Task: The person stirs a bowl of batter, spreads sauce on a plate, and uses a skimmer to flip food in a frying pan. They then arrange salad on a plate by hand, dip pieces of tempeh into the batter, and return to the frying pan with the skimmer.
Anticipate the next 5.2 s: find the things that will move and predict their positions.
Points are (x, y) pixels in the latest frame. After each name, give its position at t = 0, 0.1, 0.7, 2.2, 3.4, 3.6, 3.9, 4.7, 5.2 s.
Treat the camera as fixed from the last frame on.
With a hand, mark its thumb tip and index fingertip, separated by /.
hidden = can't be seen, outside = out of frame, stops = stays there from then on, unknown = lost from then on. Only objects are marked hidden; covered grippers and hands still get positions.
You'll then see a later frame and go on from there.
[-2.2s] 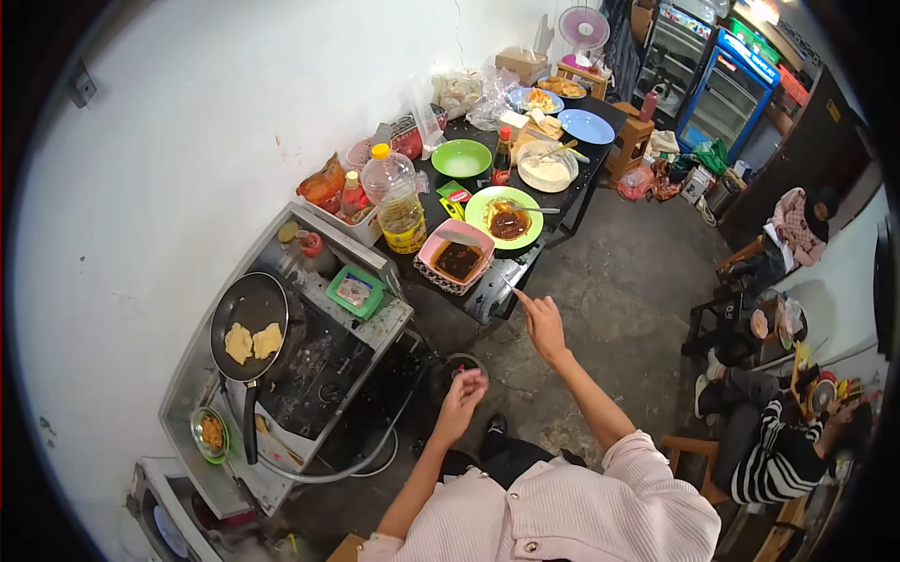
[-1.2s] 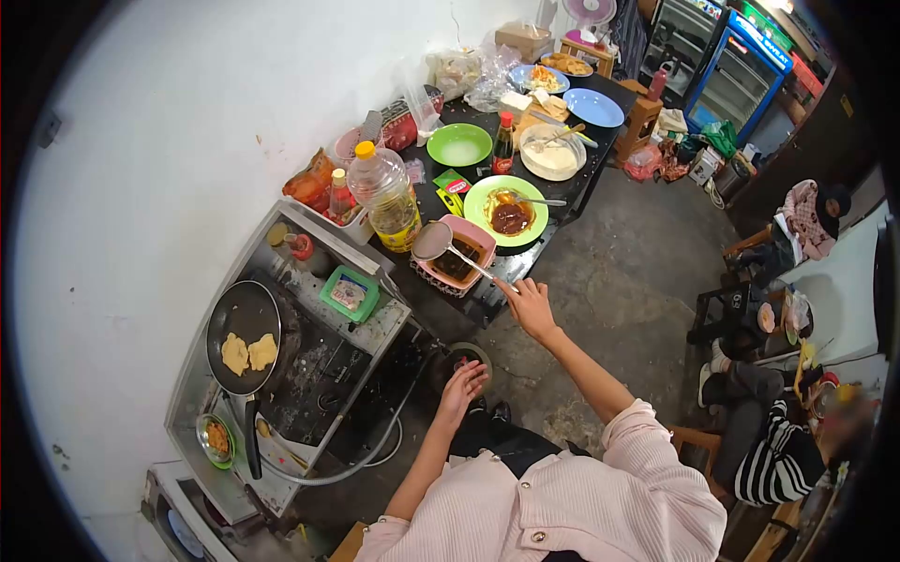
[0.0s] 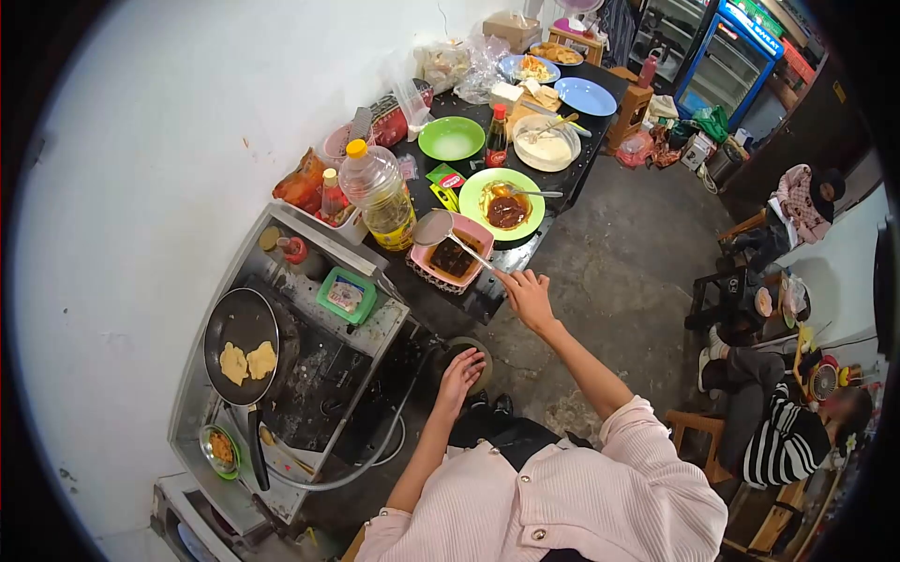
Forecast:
left hand: (468, 359)/(475, 349) (466, 358)/(473, 350) (468, 358)/(475, 349) (644, 269)/(644, 262) (544, 161)/(523, 162) stops
right hand: (508, 287)/(497, 270) (509, 286)/(497, 270) (500, 285)/(495, 266) (690, 249)/(690, 249) (564, 121)/(560, 106) (562, 124)/(561, 114) (564, 122)/(566, 119) (573, 106)/(568, 106) (589, 117)/(584, 117)

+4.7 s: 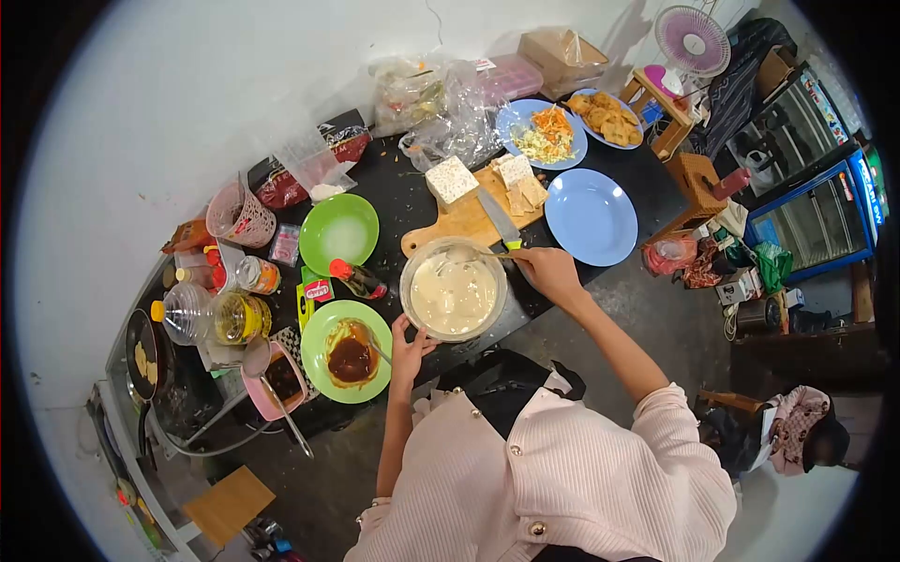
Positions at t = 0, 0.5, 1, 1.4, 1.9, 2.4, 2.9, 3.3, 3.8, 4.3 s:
gold batter spoon: (481, 256) (482, 294) (479, 308) (472, 310) (455, 291) (454, 297) (473, 288) (476, 265) (514, 278) (514, 278)
left hand: (423, 326)/(408, 314) (423, 326)/(407, 314) (424, 326)/(406, 314) (423, 326)/(407, 314) (424, 326)/(406, 315) (423, 327)/(407, 316) (423, 327)/(408, 316) (425, 328)/(404, 314) (489, 281)/(479, 262) (577, 173)/(568, 164)
right hand: (517, 262)/(514, 255) (527, 295)/(523, 288) (519, 309)/(516, 304) (514, 306)/(515, 305) (489, 295)/(489, 290) (486, 295)/(486, 292) (507, 287)/(509, 284) (501, 271)/(507, 268) (548, 239)/(556, 222) (580, 134)/(579, 130)

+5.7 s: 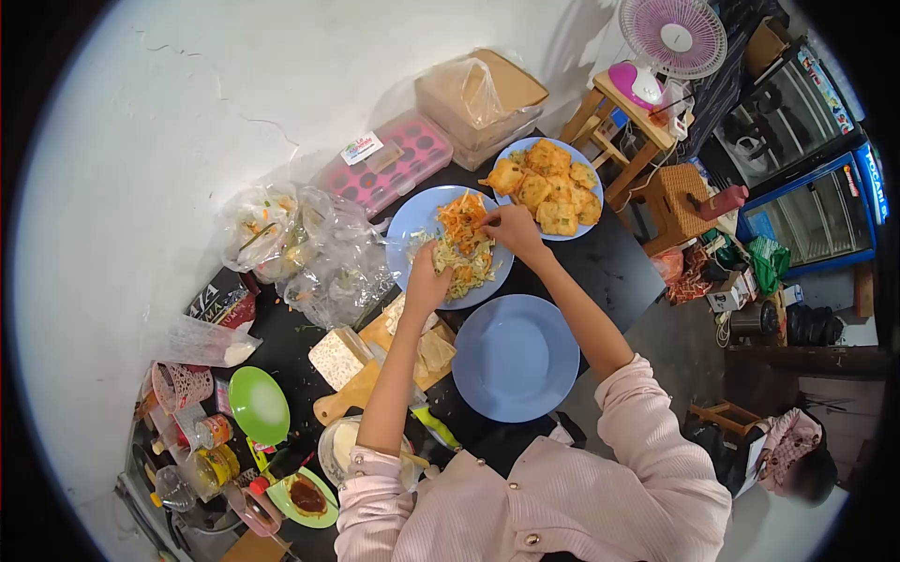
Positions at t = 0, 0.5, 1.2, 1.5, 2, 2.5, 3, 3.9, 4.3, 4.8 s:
left hand: (448, 267)/(433, 240) (430, 243)/(429, 226) (435, 234)/(435, 233) (434, 240)/(439, 235) (438, 238)/(436, 241) (457, 236)/(453, 232) (469, 248)/(463, 244) (397, 373)/(393, 367) (355, 490)/(352, 484) (361, 488)/(361, 482)
right hand: (484, 230)/(486, 222) (484, 220)/(486, 216) (486, 220)/(489, 218) (488, 228)/(487, 223) (490, 236)/(493, 232) (485, 239)/(487, 234) (484, 250)/(485, 245) (445, 366)/(442, 357) (385, 479)/(386, 473) (379, 481)/(375, 477)

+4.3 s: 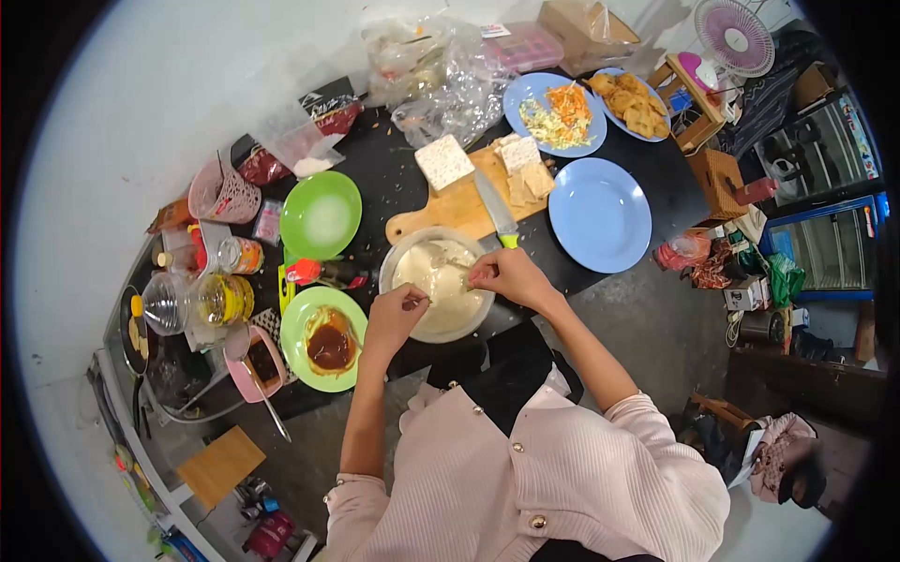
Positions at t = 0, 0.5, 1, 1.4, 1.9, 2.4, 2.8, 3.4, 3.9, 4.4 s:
left hand: (427, 303)/(423, 297) (428, 311)/(428, 306) (398, 281)/(404, 271) (410, 296)/(422, 298) (452, 299)/(454, 290) (564, 158)/(566, 147) (568, 127)/(568, 121) (556, 119)/(561, 106) (562, 127)/(563, 120) (566, 121)/(563, 118)
right hand: (475, 284)/(475, 280) (453, 304)/(448, 300) (442, 265)/(431, 262) (473, 279)/(461, 277) (500, 268)/(494, 254) (606, 136)/(601, 135) (592, 127)/(593, 121) (592, 119)/(596, 117) stops

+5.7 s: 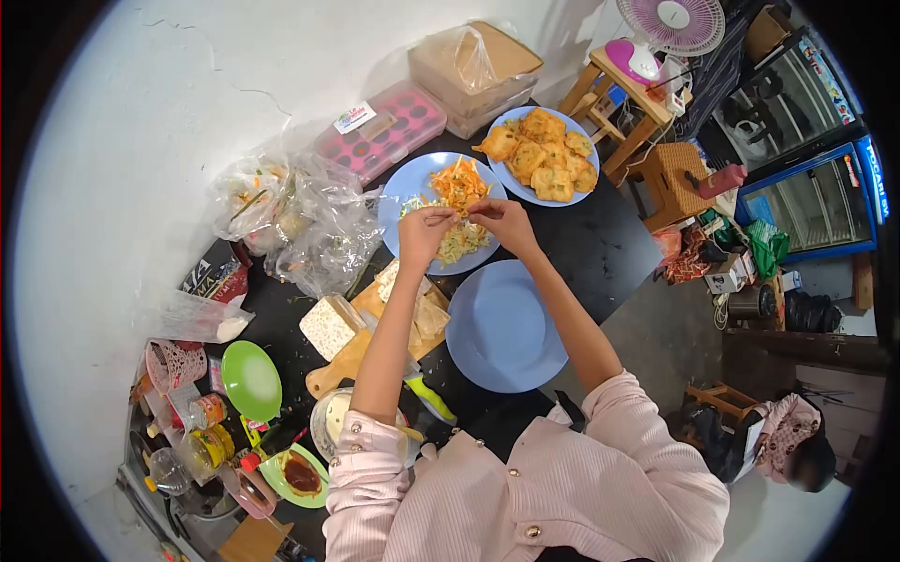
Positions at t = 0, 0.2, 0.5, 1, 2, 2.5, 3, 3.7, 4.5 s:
gold batter spoon: (409, 433) (409, 433) (409, 433) (409, 433) (363, 428) (357, 436) (351, 443) (355, 433) (344, 434)
left hand: (456, 220)/(452, 214) (451, 220)/(447, 216) (438, 217)/(432, 202) (363, 432)/(357, 421) (350, 473)/(348, 465) (348, 477)/(340, 464) (328, 472)/(308, 458) (336, 473)/(314, 452) (339, 471)/(313, 449)
right hand: (473, 219)/(470, 209) (474, 224)/(471, 215) (475, 224)/(471, 213) (411, 405)/(407, 396) (397, 434)/(403, 428) (398, 450)/(392, 441) (391, 456)/(386, 448) (394, 448)/(387, 442) (385, 442)/(373, 436)

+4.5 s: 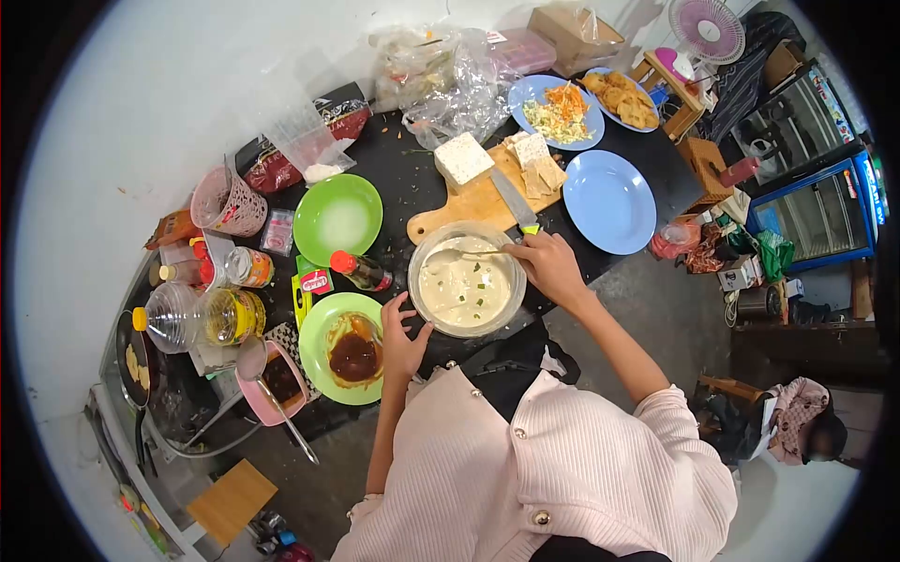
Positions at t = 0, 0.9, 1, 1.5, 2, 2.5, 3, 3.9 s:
gold batter spoon: (471, 253) (469, 265) (477, 267) (495, 251) (511, 257) (516, 263) (513, 262) (502, 259)
right hand: (520, 260)/(510, 251) (523, 268)/(517, 262) (524, 268)/(519, 262) (546, 256)/(538, 251) (563, 260)/(550, 252) (569, 266)/(557, 258) (573, 266)/(563, 260) (554, 255)/(547, 251)

